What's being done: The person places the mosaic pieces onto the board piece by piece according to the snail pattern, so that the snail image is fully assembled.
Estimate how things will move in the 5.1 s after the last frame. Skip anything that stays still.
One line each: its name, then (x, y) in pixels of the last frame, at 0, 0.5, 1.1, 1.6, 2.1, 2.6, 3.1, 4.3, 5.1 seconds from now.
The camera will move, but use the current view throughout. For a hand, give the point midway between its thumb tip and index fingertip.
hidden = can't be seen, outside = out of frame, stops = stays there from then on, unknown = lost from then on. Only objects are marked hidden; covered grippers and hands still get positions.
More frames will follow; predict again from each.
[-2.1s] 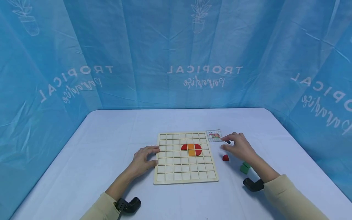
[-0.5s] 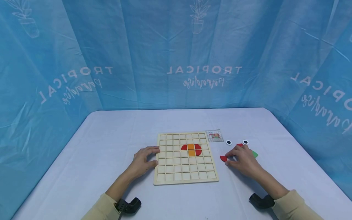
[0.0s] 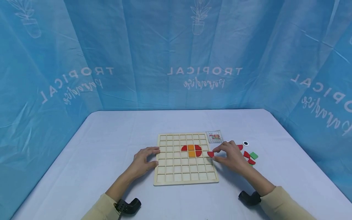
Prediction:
red quarter-circle tile: (211, 154) (187, 153) (184, 154) stops
green square tile: (254, 156) (254, 156) (254, 156) (254, 156) (254, 156) hidden hidden (252, 154) (223, 153)
right hand: (208, 155) (185, 153) (183, 153) (182, 154) (188, 148) (219, 147) (246, 152) (247, 154) (218, 154)

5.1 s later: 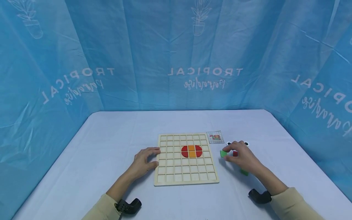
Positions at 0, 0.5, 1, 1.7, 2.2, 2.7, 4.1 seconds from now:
green square tile: (224, 153) (200, 159) (193, 160) stops
red quarter-circle tile: (247, 155) (247, 155) (247, 155) (247, 155) (247, 155) hidden (235, 151)
right hand: (218, 154) (195, 159) (189, 161) (189, 161) (208, 151) (234, 151) (229, 151)

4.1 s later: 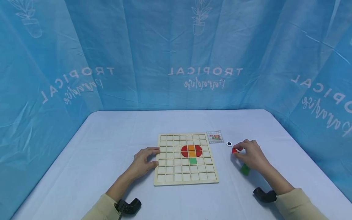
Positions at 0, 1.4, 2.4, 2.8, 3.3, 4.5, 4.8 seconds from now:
red quarter-circle tile: (235, 151) (200, 160) stops
green square tile: (248, 166) (248, 166) hidden hidden (248, 166) (244, 161) (224, 160)
right hand: (229, 151) (194, 160) (213, 155) (232, 162) (240, 166) (238, 162) (219, 160)

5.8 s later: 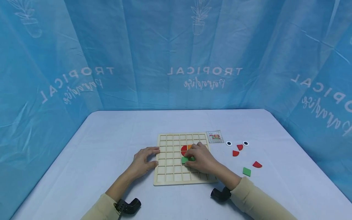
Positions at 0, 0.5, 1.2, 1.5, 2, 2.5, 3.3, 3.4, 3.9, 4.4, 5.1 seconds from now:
red quarter-circle tile: (257, 165) (257, 165) (257, 165) (257, 165) (257, 165) (257, 165) (253, 163) (246, 163) (205, 159) (181, 160) (177, 161)
right hand: (181, 161) (180, 161) (198, 155) (220, 155) (244, 162) (251, 165) (248, 165) (242, 164) (202, 160) (178, 161) (175, 161)

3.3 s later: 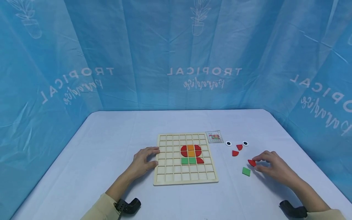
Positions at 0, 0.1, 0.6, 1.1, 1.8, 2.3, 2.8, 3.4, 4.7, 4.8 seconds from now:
red quarter-circle tile: (252, 163) (246, 162) (205, 158) (180, 160) (177, 161) stops
green square tile: (246, 172) (246, 172) (246, 172) (246, 172) (246, 172) (246, 172) (246, 171) (245, 171) (223, 160) (214, 158)
right hand: (247, 164) (241, 164) (202, 160) (178, 161) (174, 161) (177, 159) (213, 158) (238, 169) (216, 160) (208, 158)

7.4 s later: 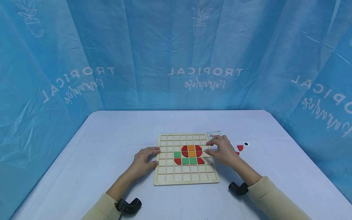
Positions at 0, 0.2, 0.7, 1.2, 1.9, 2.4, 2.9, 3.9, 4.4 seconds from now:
red quarter-circle tile: (240, 148) (240, 148) (240, 147) (240, 147) (238, 145) (214, 142) (184, 142) (176, 146) (176, 147)
right hand: (202, 148) (215, 147) (236, 150) (237, 148) (231, 146) (208, 143) (179, 143) (170, 147) (170, 148)

